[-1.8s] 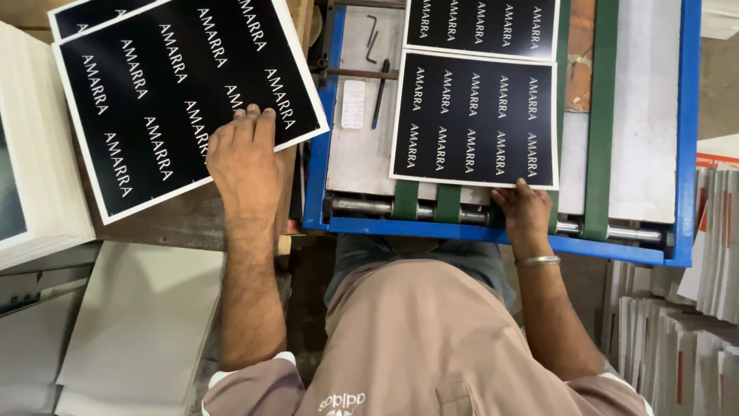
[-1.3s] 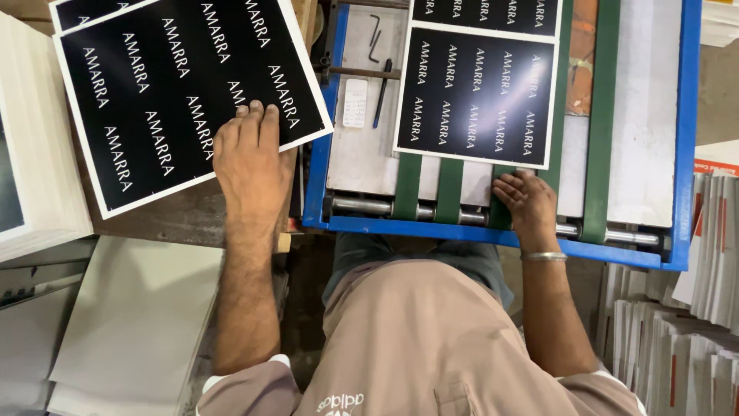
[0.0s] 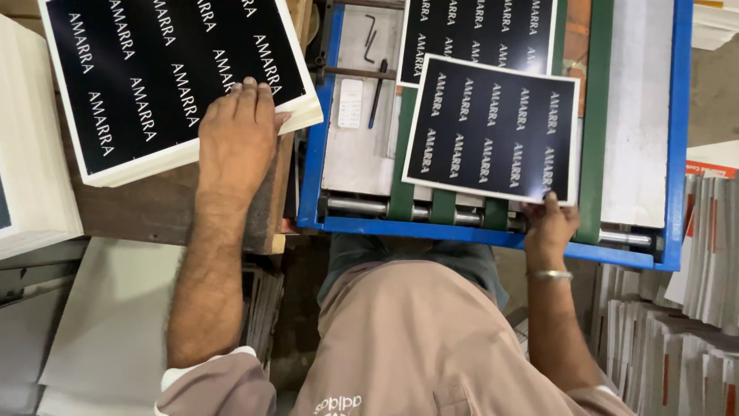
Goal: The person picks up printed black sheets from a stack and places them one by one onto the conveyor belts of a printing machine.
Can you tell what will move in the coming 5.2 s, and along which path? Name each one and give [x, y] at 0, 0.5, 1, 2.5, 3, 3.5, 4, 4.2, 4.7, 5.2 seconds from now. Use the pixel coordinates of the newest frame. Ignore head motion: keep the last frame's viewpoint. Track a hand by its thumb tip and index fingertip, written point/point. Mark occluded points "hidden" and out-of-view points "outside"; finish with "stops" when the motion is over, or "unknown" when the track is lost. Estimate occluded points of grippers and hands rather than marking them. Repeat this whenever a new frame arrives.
black AMARRA printed sheet: [493, 129] [470, 138] [469, 106] [461, 19] [461, 19] [461, 19] [461, 19] hidden hidden hidden
black AMARRA printed sheet: [171, 58] [184, 79] [185, 74] [483, 139] [465, 140] [471, 100] [468, 19] stops
black AMARRA printed sheet: hidden hidden hidden [201, 81] [201, 81] [191, 76] [192, 85] [215, 83] [426, 92] [470, 139]
left hand: [287, 111]/[263, 82] [271, 133]/[271, 119] [276, 134]/[271, 118] [543, 313]/[555, 294] [532, 308]/[547, 272] [291, 148]/[270, 107] [276, 151]/[268, 118] [291, 130]/[286, 99] [331, 147]/[298, 105] [273, 130]/[270, 108]
right hand: [551, 191]/[552, 193] [531, 199]/[531, 198] [525, 161]/[519, 161] [563, 199]/[568, 190] [539, 198]/[540, 187] [529, 161]/[530, 152] [517, 174]/[508, 172] [476, 167]/[462, 161] [523, 149]/[520, 143] [536, 201]/[535, 200]

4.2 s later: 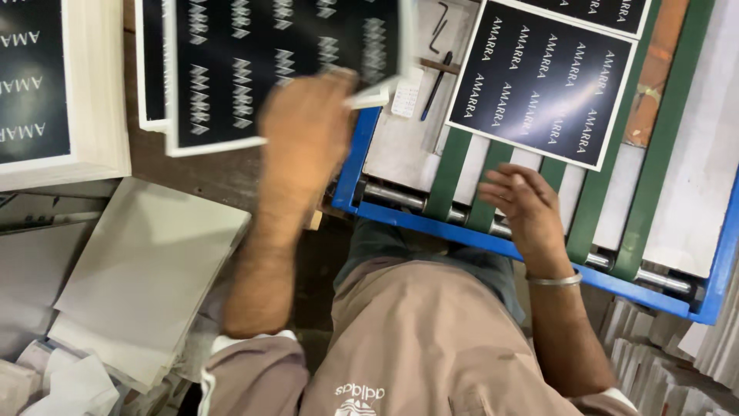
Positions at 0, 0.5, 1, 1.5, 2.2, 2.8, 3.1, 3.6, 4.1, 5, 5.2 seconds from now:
black AMARRA printed sheet: [286, 49] [494, 93] [525, 148] [533, 126] [585, 19] [585, 19] [585, 19] [585, 19] [585, 19] [585, 19] hidden
black AMARRA printed sheet: hidden [248, 34] [248, 34] [251, 34] [246, 32] [395, 83] [520, 96] [518, 150] [526, 120] [595, 70] [595, 70]
black AMARRA printed sheet: hidden hidden hidden hidden hidden [207, 39] [207, 39] [254, 37] [257, 44] [264, 51] [375, 80]
left hand: [344, 110]/[346, 76] [379, 134]/[355, 84] [324, 107]/[326, 83] [323, 111]/[319, 94] [288, 115]/[282, 79] [445, 195]/[442, 149] [344, 133]/[332, 90] [327, 121]/[323, 89] [308, 117]/[319, 94] [313, 118]/[323, 77] [433, 178]/[435, 127]
right hand: [519, 178]/[503, 169] [567, 167]/[565, 160] [565, 221]/[564, 219] [557, 203]/[554, 201] [545, 205]/[532, 200] [485, 163]/[475, 160] [567, 176]/[567, 177] [545, 227]/[541, 224] [553, 195]/[550, 195] [505, 186]/[492, 174] [458, 175]/[444, 162]

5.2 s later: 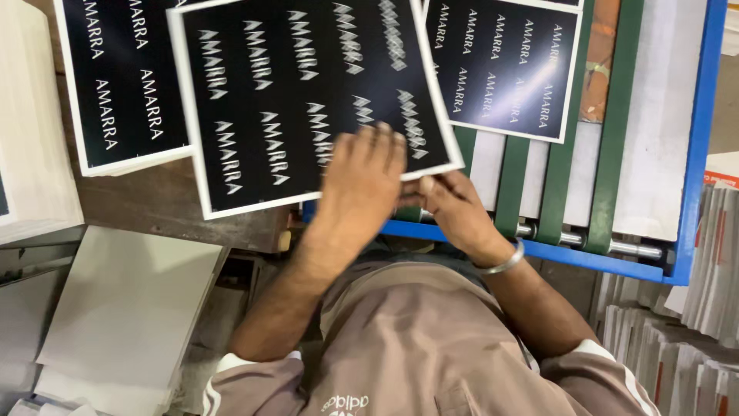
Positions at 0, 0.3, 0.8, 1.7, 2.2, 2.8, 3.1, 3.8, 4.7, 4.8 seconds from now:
black AMARRA printed sheet: [312, 95] [381, 106] [490, 135] [479, 11] stops
black AMARRA printed sheet: [133, 69] [133, 69] [196, 62] [199, 65] [294, 72] [496, 91] [488, 141] [482, 123] [491, 18] [491, 18]
black AMARRA printed sheet: hidden hidden hidden hidden [125, 76] [125, 76] [194, 70] [199, 70] [297, 74] [324, 82]
left hand: [401, 180]/[395, 129] [361, 161]/[337, 111] [296, 129]/[293, 103] [296, 153]/[291, 119] [364, 155]/[366, 113] [302, 138]/[295, 103] [292, 130]/[289, 107] [278, 133]/[282, 110] [381, 165]/[382, 124] [417, 173]/[420, 131]
right hand: [425, 174]/[412, 162] [502, 156]/[496, 147] [547, 212]/[545, 212] [535, 183]/[524, 183] [451, 184]/[438, 167] [544, 160]/[544, 165] [539, 209]/[537, 208] [527, 189]/[521, 186] [443, 173]/[429, 160] [441, 158]/[428, 156]

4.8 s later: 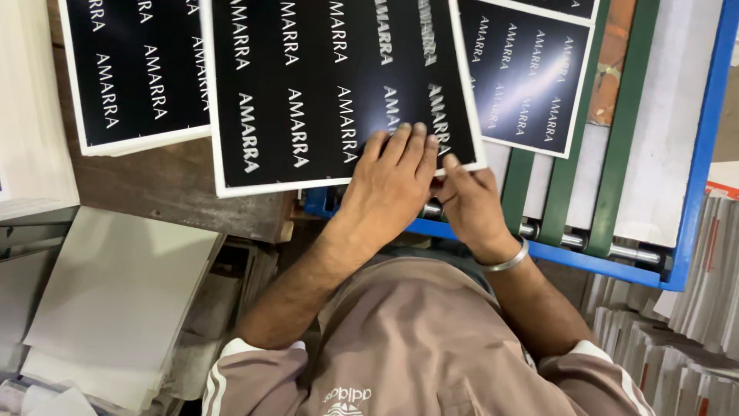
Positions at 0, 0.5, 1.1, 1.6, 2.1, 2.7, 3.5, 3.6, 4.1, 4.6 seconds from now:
black AMARRA printed sheet: [341, 75] [506, 108] [498, 140] [497, 109] [534, 11] stops
black AMARRA printed sheet: [144, 52] [144, 52] [217, 39] [208, 40] [201, 47] [388, 77] [497, 145] [499, 136] [504, 104] [520, 65]
black AMARRA printed sheet: hidden hidden hidden hidden hidden [168, 50] [205, 39] [204, 40] [204, 43] [200, 46]
left hand: [426, 173]/[432, 131] [294, 108]/[295, 77] [296, 109]/[297, 99] [298, 116]/[296, 98] [275, 126]/[267, 97] [415, 189]/[411, 145] [289, 116]/[292, 88] [290, 114]/[291, 88] [286, 114]/[288, 90] [284, 116]/[286, 93]
right hand: [450, 158]/[436, 156] [567, 173]/[567, 169] [539, 221]/[536, 217] [542, 186]/[533, 186] [528, 201]/[518, 195] [478, 152]/[468, 148] [527, 222]/[524, 219] [525, 217]/[522, 217] [526, 181]/[520, 179] [526, 191]/[514, 187]

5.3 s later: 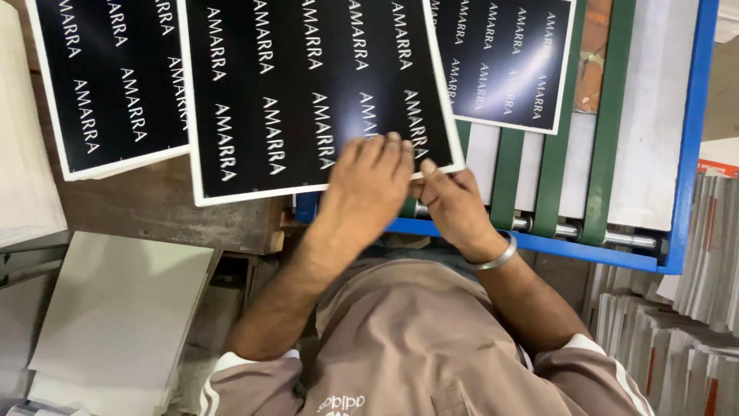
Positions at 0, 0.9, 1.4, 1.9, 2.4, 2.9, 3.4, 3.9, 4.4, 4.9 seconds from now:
black AMARRA printed sheet: [318, 81] [493, 132] [513, 98] outside stops
black AMARRA printed sheet: [121, 64] [187, 51] [194, 53] [206, 51] [218, 38] [426, 73] [504, 119] [505, 90] outside outside
black AMARRA printed sheet: hidden hidden hidden hidden hidden [204, 49] [197, 40] [201, 53] [195, 58] [334, 57]
left hand: [398, 176]/[400, 140] [280, 132]/[276, 101] [276, 120]/[274, 102] [283, 142]/[279, 107] [280, 114]/[277, 79] [368, 174]/[353, 134] [279, 126]/[284, 95] [268, 129]/[278, 105] [279, 146]/[275, 107] [419, 171]/[420, 123]
right hand: [427, 163]/[414, 158] [535, 214]/[535, 210] [531, 170]/[529, 169] [536, 175]/[526, 172] [477, 173]/[465, 162] [497, 153]/[493, 149] [533, 211]/[532, 208] [529, 182]/[524, 181] [535, 176]/[532, 168] [444, 160]/[431, 144]

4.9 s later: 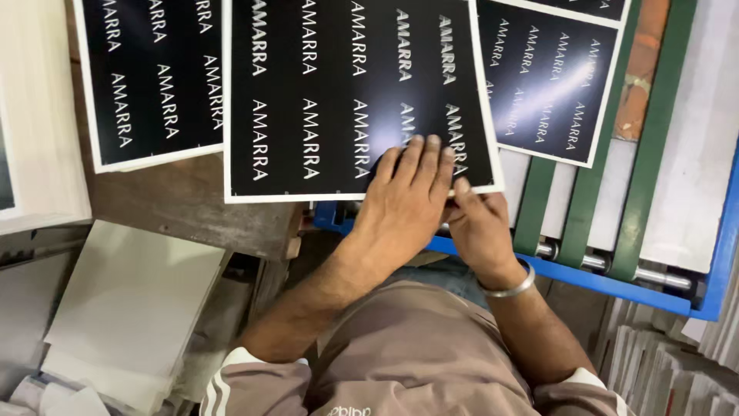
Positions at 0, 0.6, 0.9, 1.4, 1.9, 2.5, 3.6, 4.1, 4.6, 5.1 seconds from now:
black AMARRA printed sheet: [358, 90] [527, 130] [512, 155] [524, 124] [549, 19] [549, 19] [549, 19] [549, 19] [549, 19] hidden
black AMARRA printed sheet: [162, 60] [162, 60] [217, 62] [224, 67] [218, 68] [333, 81] [510, 153] [518, 119] [524, 79] [524, 79]
black AMARRA printed sheet: hidden hidden hidden hidden hidden [142, 66] [214, 66] [221, 70] [220, 71] [215, 54]
left hand: [436, 194]/[441, 146] [305, 126]/[306, 95] [311, 128]/[314, 110] [315, 136]/[316, 114] [292, 145]/[288, 103] [396, 180]/[405, 141] [305, 131]/[308, 114] [316, 131]/[313, 118] [320, 153]/[315, 124] [285, 122]/[283, 106]
right hand: [462, 184]/[450, 165] [578, 204]/[579, 201] [555, 239]/[554, 235] [557, 206]/[552, 202] [557, 214]/[547, 208] [451, 195]/[435, 177] [558, 237]/[557, 236] [562, 199]/[558, 196] [563, 181]/[551, 178] [514, 182]/[503, 170]

